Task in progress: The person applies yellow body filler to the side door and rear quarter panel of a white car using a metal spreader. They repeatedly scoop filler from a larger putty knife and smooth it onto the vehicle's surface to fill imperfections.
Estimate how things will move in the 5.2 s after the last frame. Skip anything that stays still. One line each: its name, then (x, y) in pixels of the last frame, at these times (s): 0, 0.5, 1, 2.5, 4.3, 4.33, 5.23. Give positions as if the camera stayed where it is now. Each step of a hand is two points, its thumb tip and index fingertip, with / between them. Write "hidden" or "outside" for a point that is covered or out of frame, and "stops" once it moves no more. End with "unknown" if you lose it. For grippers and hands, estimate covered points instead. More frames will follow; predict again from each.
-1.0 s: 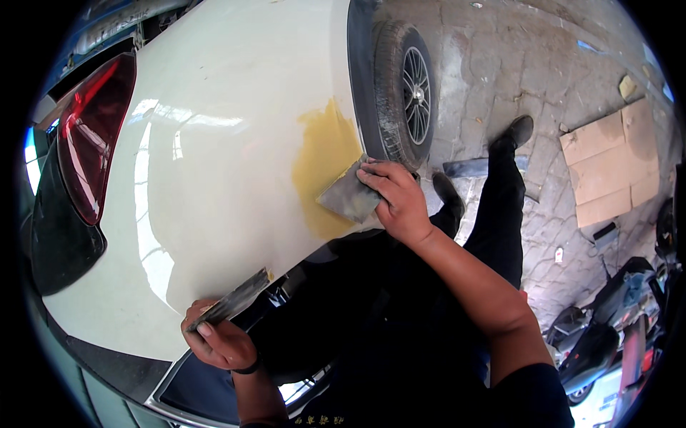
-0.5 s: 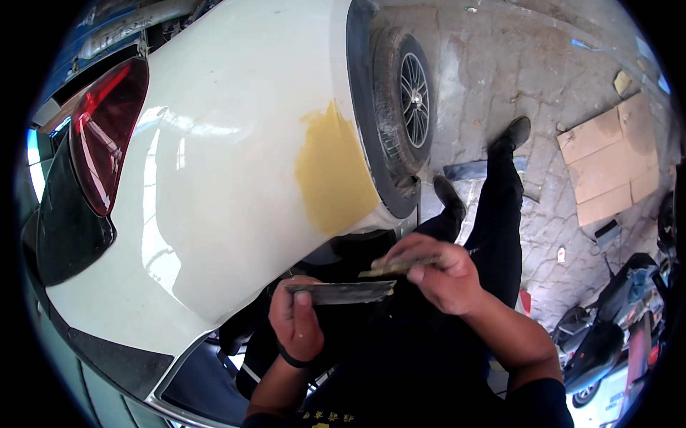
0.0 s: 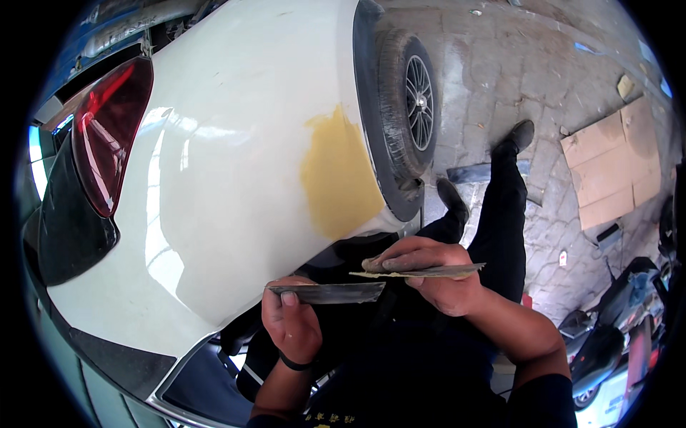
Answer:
small metal spreader: (420, 272) (415, 134) (339, 157) (423, 329) (470, 279) (471, 287) (501, 360)
long metal putty knife: (328, 293) (309, 300) (337, 303) (358, 320) (402, 310) (403, 311) (434, 361)
left hand: (284, 294)/(296, 284) (263, 305)/(276, 296) (296, 306)/(303, 298) (319, 310)/(331, 302) (363, 298)/(375, 294) (364, 299)/(375, 295) (398, 333)/(427, 331)
right hand: (404, 294)/(383, 271) (414, 168)/(405, 151) (378, 165)/(352, 138) (420, 334)/(400, 320) (463, 302)/(455, 286) (461, 313)/(454, 297) (494, 374)/(492, 353)

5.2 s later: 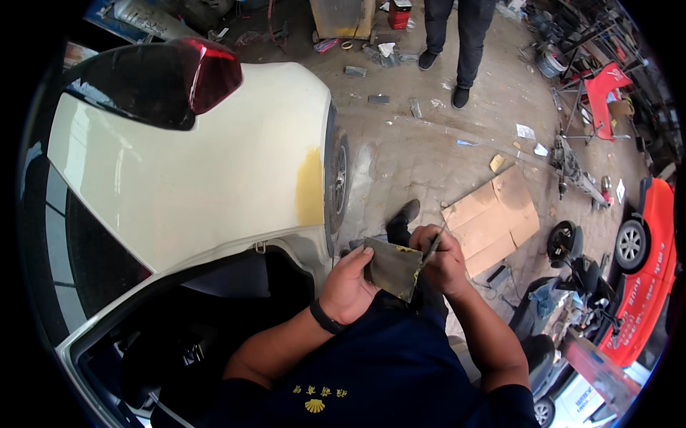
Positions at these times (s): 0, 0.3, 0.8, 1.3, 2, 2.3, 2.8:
small metal spreader: (431, 249) (467, 225) (486, 186) (547, 161) (607, 266) (557, 366) (487, 386)
long metal putty knife: (390, 267) (408, 193) (478, 188) (523, 178) (605, 234) (608, 281) (578, 343)
left hand: (364, 245)/(381, 240) (380, 200)/(384, 208) (472, 196)/(472, 181) (519, 168)/(517, 171) (618, 224)/(614, 229) (617, 279)/(613, 283) (579, 350)/(574, 350)
right hand: (432, 261)/(424, 250) (472, 230)/(464, 218) (491, 192)/(482, 186) (550, 169)/(545, 166) (605, 266)/(597, 267) (558, 365)/(553, 363) (489, 388)/(487, 382)

